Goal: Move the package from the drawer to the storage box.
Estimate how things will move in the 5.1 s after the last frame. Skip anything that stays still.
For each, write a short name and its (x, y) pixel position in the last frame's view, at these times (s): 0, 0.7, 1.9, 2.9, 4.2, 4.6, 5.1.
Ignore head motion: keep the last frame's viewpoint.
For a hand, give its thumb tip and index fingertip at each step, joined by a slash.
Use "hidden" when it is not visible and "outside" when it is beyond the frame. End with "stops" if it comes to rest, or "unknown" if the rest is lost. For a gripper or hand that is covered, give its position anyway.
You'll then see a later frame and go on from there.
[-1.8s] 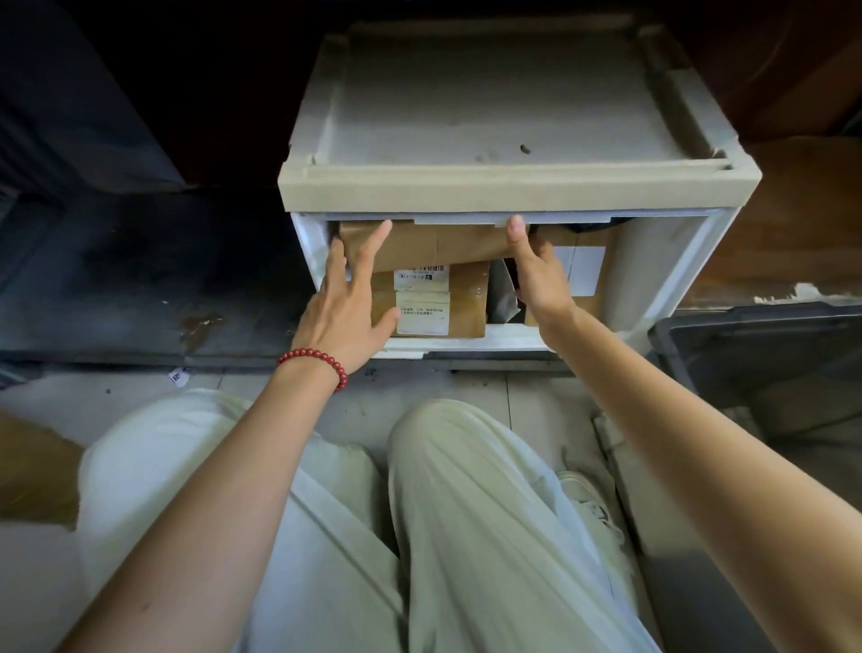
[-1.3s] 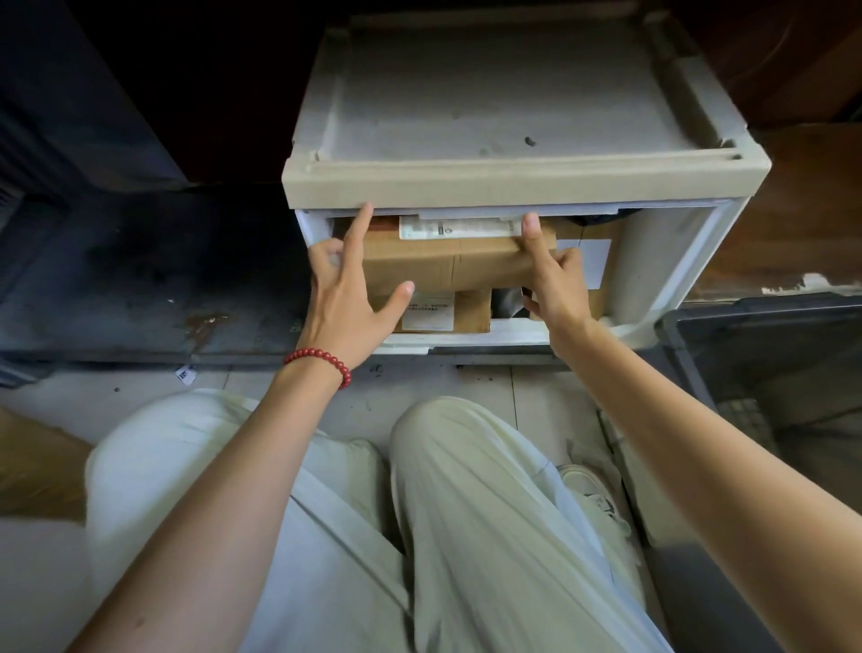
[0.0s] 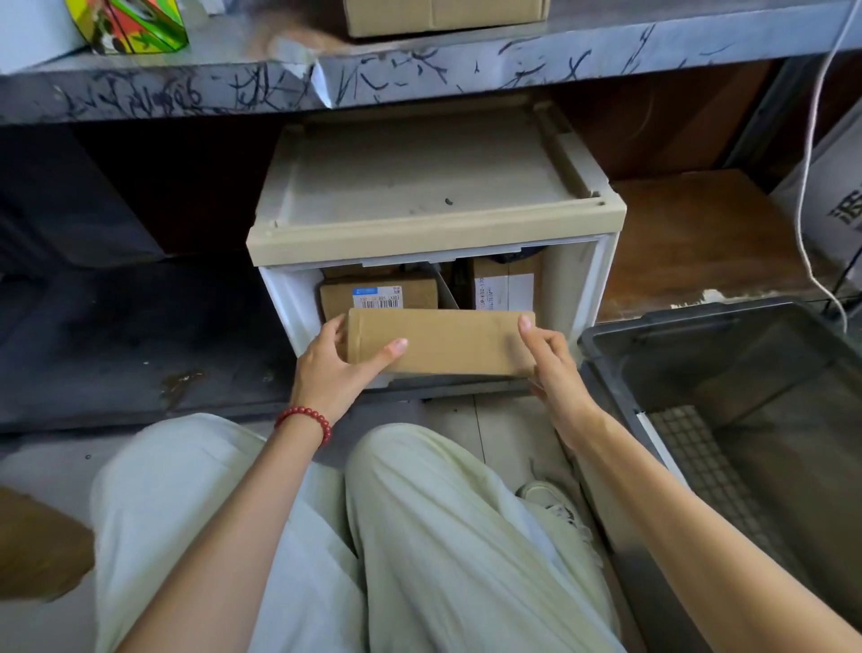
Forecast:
slim cardboard box with red tape: (438, 342) (500, 331) (768, 452) (726, 442) (714, 444) stops
left hand: (401, 339)/(352, 310) (457, 326)/(410, 297) (726, 440)/(728, 392) (693, 451)/(698, 414) (394, 356)/(359, 309) (386, 347)/(329, 302) (389, 333)/(327, 310)
right hand: (521, 318)/(514, 336) (588, 318)/(593, 324) (770, 499)/(826, 516) (745, 482)/(777, 482) (473, 348)/(486, 311) (419, 353)/(443, 311) (416, 336)/(442, 314)

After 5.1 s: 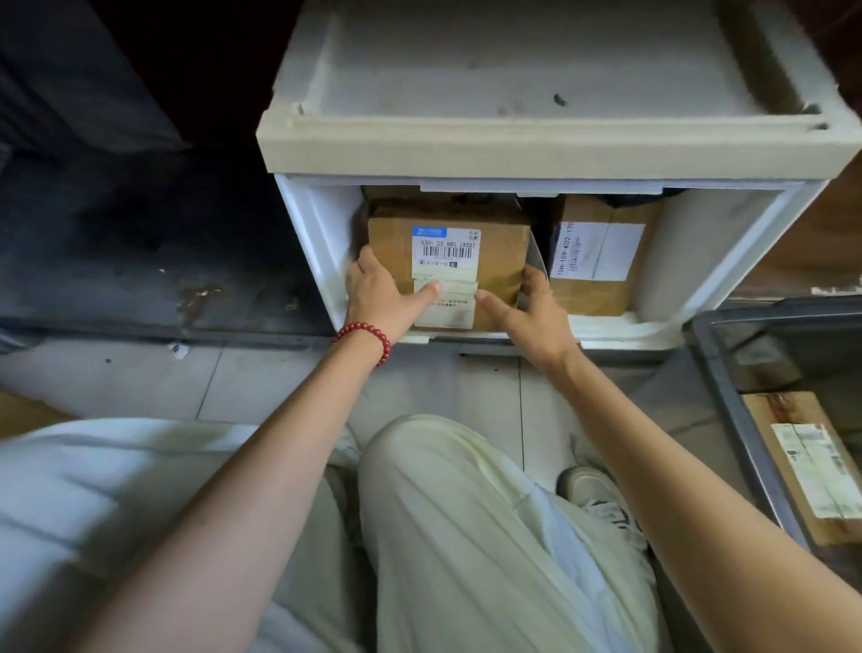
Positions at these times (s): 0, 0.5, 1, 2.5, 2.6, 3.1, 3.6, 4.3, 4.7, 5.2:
cardboard box with blue-marked label and calligraphy: (447, 267) (494, 310) (524, 311) (633, 320) (678, 330) outside outside outside outside outside
left hand: (440, 283)/(363, 241) (473, 285)/(413, 271) (481, 296)/(444, 299) (640, 331)/(550, 280) (710, 348)/(597, 266) outside outside outside outside outside
right hand: (476, 294)/(512, 265) (605, 300)/(555, 321) (640, 342)/(592, 310) (753, 334)/(746, 320) (794, 361)/(815, 333) outside outside outside outside outside

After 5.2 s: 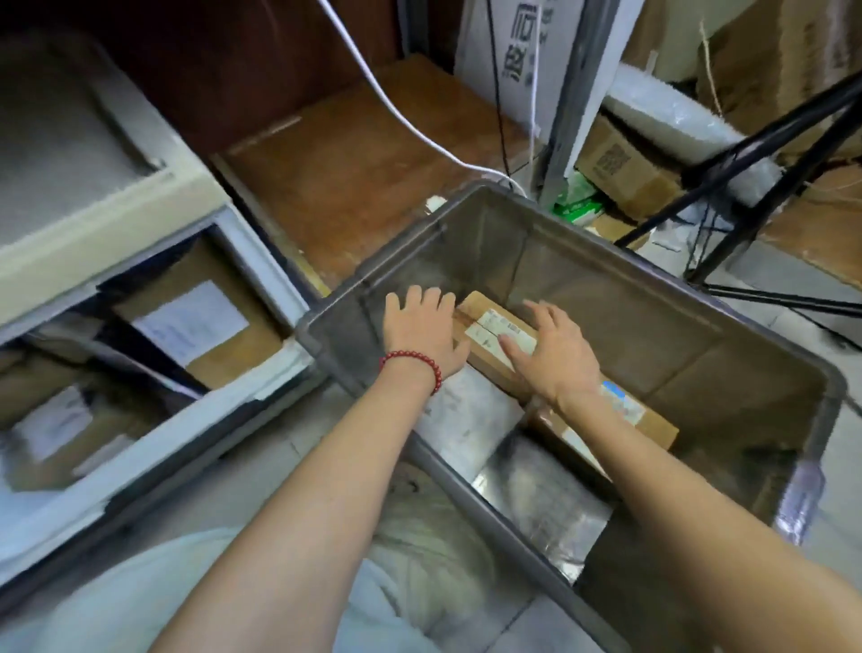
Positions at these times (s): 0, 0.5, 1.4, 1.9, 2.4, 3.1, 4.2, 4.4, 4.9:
white plastic mailer with handwritten numbers: (121, 361) (121, 361) (121, 361) (84, 424) (119, 468) (129, 468) (509, 362) (507, 398) (532, 473)
left hand: (468, 331)/(450, 286) (210, 388)/(167, 349) (116, 441)/(62, 407) (20, 510)/outside (92, 500)/(86, 473) (37, 540)/(4, 502) (448, 325)/(439, 310) (464, 357)/(456, 332) (499, 433)/(486, 416)
right hand: (501, 333)/(525, 298) (258, 355)/(266, 306) (141, 387)/(158, 361) (154, 427)/(158, 429) (190, 493)/(204, 474) (156, 468)/(182, 422) (582, 396)/(595, 387) (571, 421)/(594, 411) (584, 485)/(632, 487)

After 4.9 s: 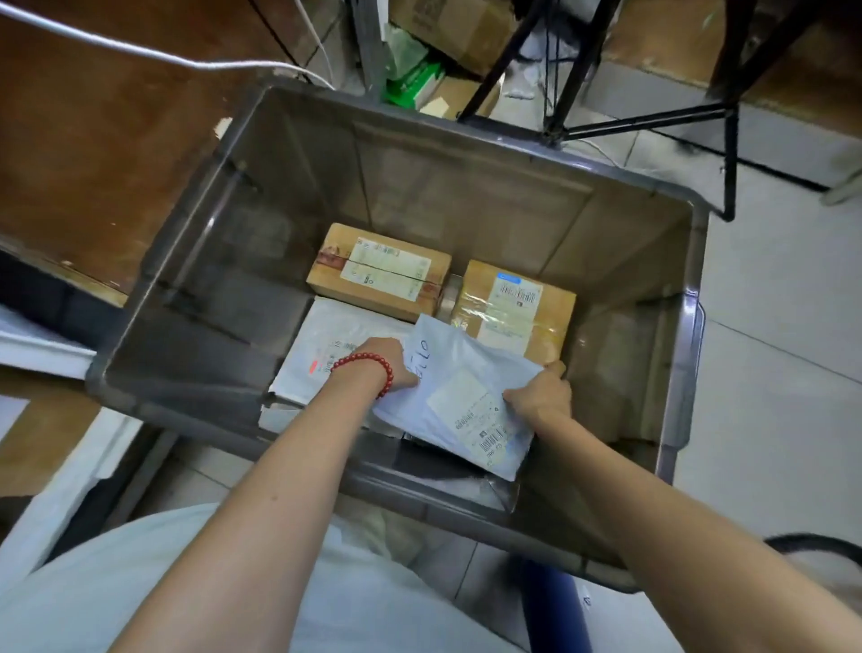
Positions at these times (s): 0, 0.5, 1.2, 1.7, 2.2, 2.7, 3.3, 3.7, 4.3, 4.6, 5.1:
white plastic mailer with handwritten numbers: (462, 394) (458, 415) (477, 413) stops
cardboard box with blue logo and handling symbols: (34, 431) (34, 431) (34, 431) (34, 431) (34, 431) outside outside outside outside outside outside
left hand: (414, 376)/(398, 361) (419, 353)/(411, 330) outside outside outside outside outside outside outside outside outside
right hand: (511, 388)/(553, 369) (490, 391)/(514, 360) (57, 401)/(106, 330) outside outside/(17, 361) outside/(44, 367) outside/(12, 389) outside outside/(6, 488) outside outside/(33, 480)

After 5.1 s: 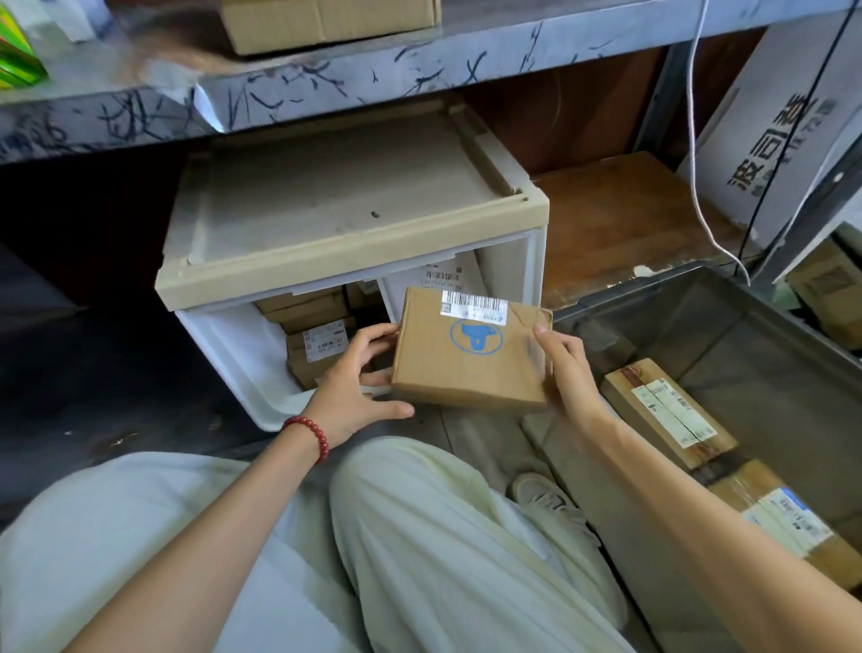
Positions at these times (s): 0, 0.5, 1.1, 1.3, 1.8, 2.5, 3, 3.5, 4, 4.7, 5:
cardboard box with blue logo and handling symbols: (474, 347) (495, 330) (643, 358) (689, 388) (770, 435) (830, 502) (845, 507) (833, 490) stops
left hand: (419, 415)/(402, 332) (436, 312)/(421, 312) (593, 328)/(578, 300) (634, 354)/(626, 312) (725, 392)/(703, 359) (784, 492)/(777, 437) (805, 496)/(799, 455) (736, 424)/(732, 397) (546, 326)/(530, 307) (414, 355)/(394, 318) (422, 338)/(400, 290)
right hand: (539, 330)/(534, 339) (586, 312)/(551, 318) (739, 358)/(706, 387) (791, 395)/(770, 402) (830, 468)/(854, 488) (836, 532)/outside (858, 541)/outside (790, 449)/(806, 446) (561, 329)/(570, 314) (454, 351)/(473, 315) (466, 337)/(485, 298)

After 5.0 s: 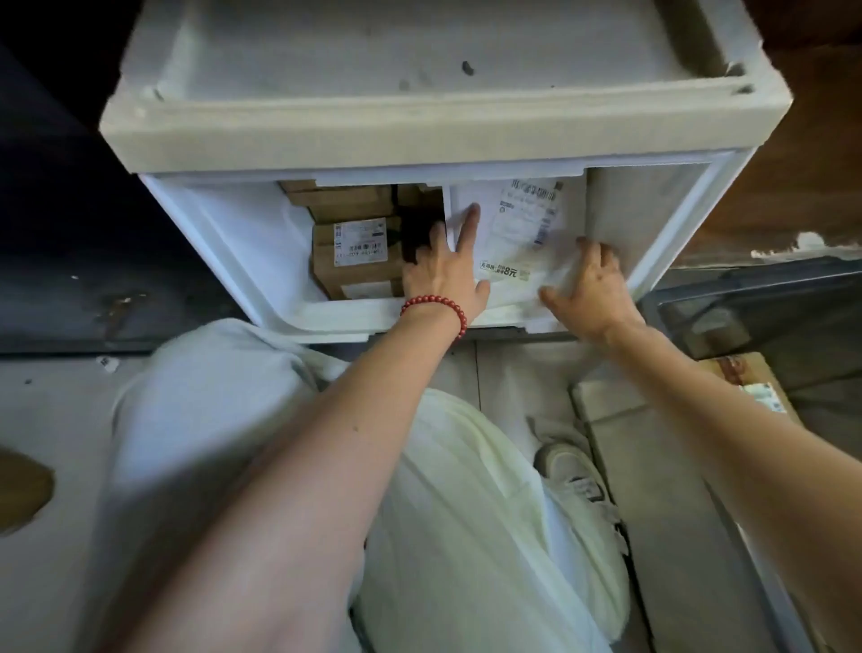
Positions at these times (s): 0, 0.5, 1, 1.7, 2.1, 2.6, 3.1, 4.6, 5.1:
white bubble mailer: (519, 240) (509, 242) (494, 288) (593, 369) (627, 322) (741, 369) outside (821, 627) (784, 602)
left hand: (484, 274)/(470, 200) (473, 283)/(457, 205) (459, 338)/(422, 259) (529, 446)/(489, 310) (516, 290)/(490, 289) (675, 270)/(636, 267) outside (787, 542)/(790, 490) (809, 501)/(804, 457)
right hand: (542, 287)/(584, 237) (517, 264)/(564, 242) (526, 320)/(558, 290) (698, 342)/(648, 350) (714, 326)/(699, 317) outside/(837, 311) outside outside outside/(851, 544)

